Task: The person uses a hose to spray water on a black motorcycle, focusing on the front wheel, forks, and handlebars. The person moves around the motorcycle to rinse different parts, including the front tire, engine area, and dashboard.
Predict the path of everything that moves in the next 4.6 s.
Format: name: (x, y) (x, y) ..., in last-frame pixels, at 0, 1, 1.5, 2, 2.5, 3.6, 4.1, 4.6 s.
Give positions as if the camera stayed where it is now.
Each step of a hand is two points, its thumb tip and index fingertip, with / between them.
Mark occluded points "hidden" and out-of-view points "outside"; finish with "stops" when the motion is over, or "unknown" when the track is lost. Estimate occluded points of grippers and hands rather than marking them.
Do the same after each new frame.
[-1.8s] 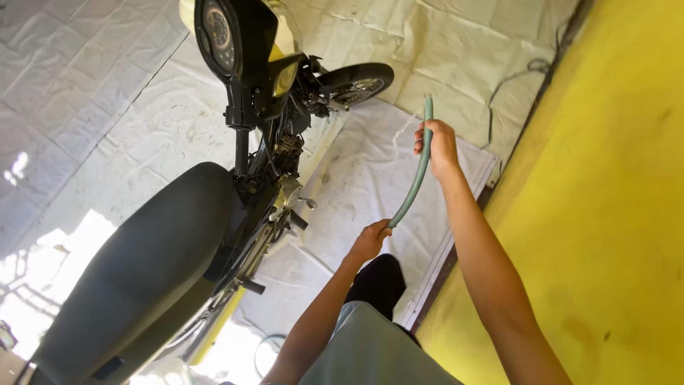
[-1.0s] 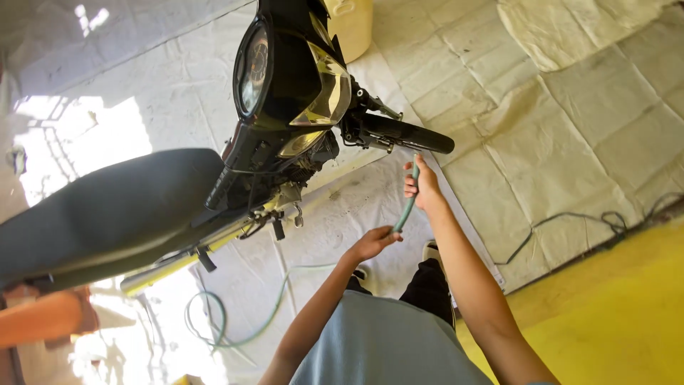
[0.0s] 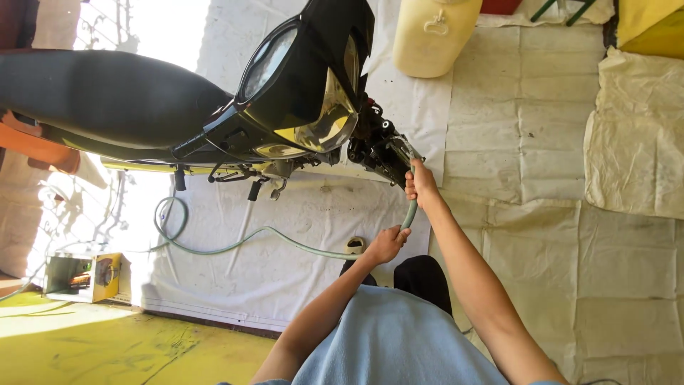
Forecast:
green garden hose: (410, 214) (434, 196) (420, 215) (424, 213) (445, 210) (434, 207) (428, 209) (424, 212)
left hand: (410, 228)/(404, 242) (438, 208)/(438, 225) (427, 227)/(429, 243) (429, 225)/(430, 242) (449, 224)/(446, 241) (437, 218)/(436, 234) (433, 220)/(433, 236) (429, 223)/(429, 239)
right hand: (411, 159)/(409, 177) (410, 149)/(418, 162) (394, 172)/(402, 184) (400, 170)/(408, 181) (426, 164)/(433, 177) (415, 158)/(421, 171) (407, 161)/(413, 174) (402, 165)/(409, 178)

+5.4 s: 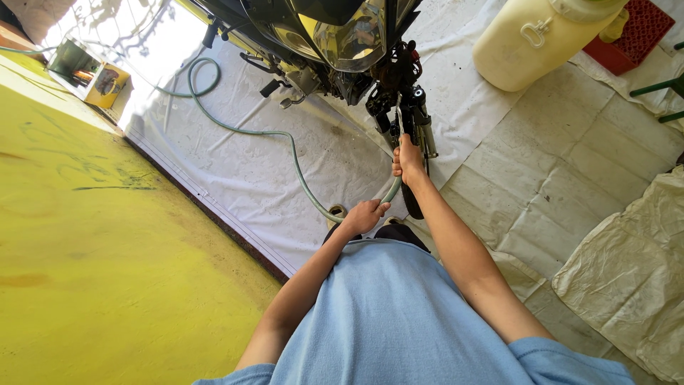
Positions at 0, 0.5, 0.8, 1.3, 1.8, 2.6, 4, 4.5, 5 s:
green garden hose: (392, 190) (390, 193) (391, 193) (395, 196) (392, 195) (394, 192) (401, 178) (398, 189) (393, 199)
left hand: (389, 202)/(382, 217) (385, 204)/(378, 219) (388, 205)/(379, 219) (391, 207)/(382, 222) (389, 206)/(381, 221) (390, 203)/(381, 217) (396, 191)/(388, 205) (394, 202)/(385, 216) (391, 211)/(382, 225)
right hand: (400, 137)/(399, 152) (399, 140)/(398, 155) (398, 140)/(397, 155) (406, 144)/(403, 159) (404, 143)/(402, 158) (408, 139)/(405, 154) (415, 123)/(413, 137) (413, 136)/(409, 153) (404, 148)/(402, 163)

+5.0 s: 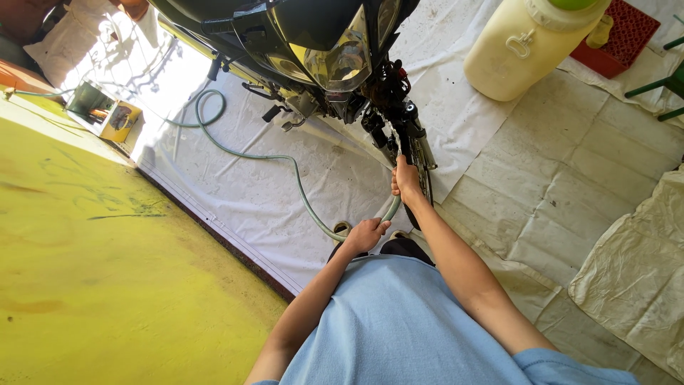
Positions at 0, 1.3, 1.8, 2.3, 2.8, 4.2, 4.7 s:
green garden hose: (391, 209) (384, 217) (377, 219) (376, 216) (376, 214) (363, 211) (360, 212)
black motorcycle: (305, 51) (305, 51) (305, 51) (305, 51) (305, 51) (305, 51) (303, 28)
left hand: (390, 221)/(383, 235) (382, 229)/(375, 244) (374, 233)/(368, 247) (372, 228)/(366, 242) (373, 227)/(366, 241) (236, 8)/outside (255, 5)/(245, 19)
right hand: (398, 158)/(397, 173) (387, 167)/(388, 183) (380, 171)/(380, 186) (383, 168)/(384, 181) (381, 165)/(380, 180) (383, 148)/(376, 163) (378, 153)/(374, 170)

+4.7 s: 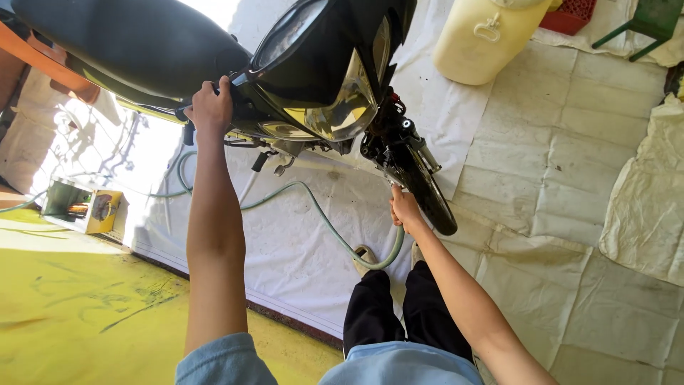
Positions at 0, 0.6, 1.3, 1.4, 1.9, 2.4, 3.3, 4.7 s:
green garden hose: (394, 251) (408, 252) (427, 232) (426, 232) (429, 239) (444, 242) (445, 239) (458, 220)
black motorcycle: (283, 83) (297, 91) (309, 82) (311, 82) (334, 103) stops
left hand: (226, 74)/(217, 88) (240, 100)/(236, 127) (253, 110)/(243, 140) (252, 108)/(245, 138) (231, 140)/(225, 157) (437, 226)/(435, 233) (446, 245)/(443, 272) (459, 228)/(457, 256)
right hand: (393, 185)/(395, 205) (411, 185)/(412, 207) (422, 163)/(424, 185) (421, 164)/(424, 186) (421, 170)/(428, 192) (428, 182)/(437, 201) (429, 191)/(438, 206) (437, 174)/(448, 192)

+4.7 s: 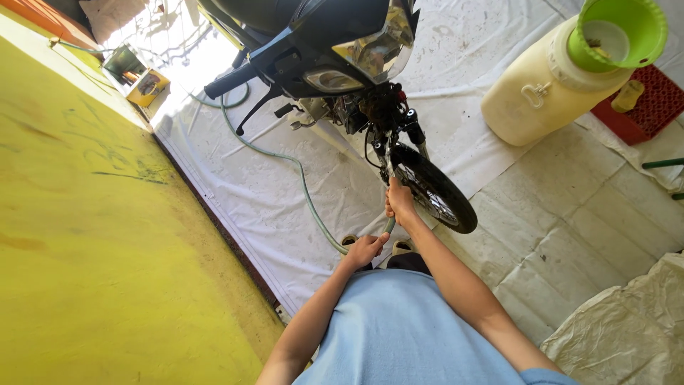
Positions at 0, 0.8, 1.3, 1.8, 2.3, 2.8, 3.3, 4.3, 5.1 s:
green garden hose: (389, 225) (384, 229) (383, 229) (387, 231) (387, 231) (386, 234) (390, 238) (398, 225) (406, 229)
left hand: (388, 233)/(376, 257) (382, 236)/(371, 259) (382, 236)/(369, 258) (383, 238)/(369, 260) (384, 239)/(369, 260) (383, 240)/(369, 263) (388, 246)/(373, 268) (395, 233)/(379, 253) (402, 237)/(384, 255)
right hand: (391, 177)/(390, 195) (388, 183)/(388, 199) (386, 182)/(388, 198) (393, 185)/(392, 201) (392, 186)/(391, 202) (393, 188)/(393, 204) (397, 193)/(396, 209) (408, 178)/(409, 198) (420, 184)/(418, 200)

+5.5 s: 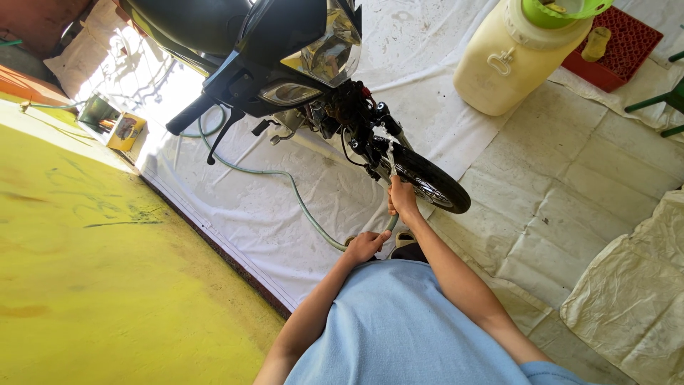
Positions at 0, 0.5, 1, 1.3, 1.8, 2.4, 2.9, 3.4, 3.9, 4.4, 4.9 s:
green garden hose: (391, 224) (386, 222) (382, 225) (390, 226) (399, 222) (393, 204) (432, 187) (484, 185) (477, 200) (488, 180) (508, 172)
left hand: (390, 231)/(379, 253) (385, 230)/(375, 253) (383, 233)/(375, 256) (389, 234)/(381, 258) (399, 229)/(395, 255) (394, 210)/(391, 237) (432, 196)/(431, 222) (482, 190)/(488, 221) (477, 208)/(478, 237) (487, 187)/(488, 217) (517, 187)/(503, 202)
right hand: (392, 177)/(394, 193) (383, 176)/(386, 193) (376, 179)/(379, 198) (383, 180)/(388, 199) (389, 172)/(394, 193) (380, 153)/(384, 174) (412, 139)/(424, 156) (452, 142)/(472, 157) (453, 156)/(469, 171) (461, 138)/(477, 150) (474, 126)/(496, 135)

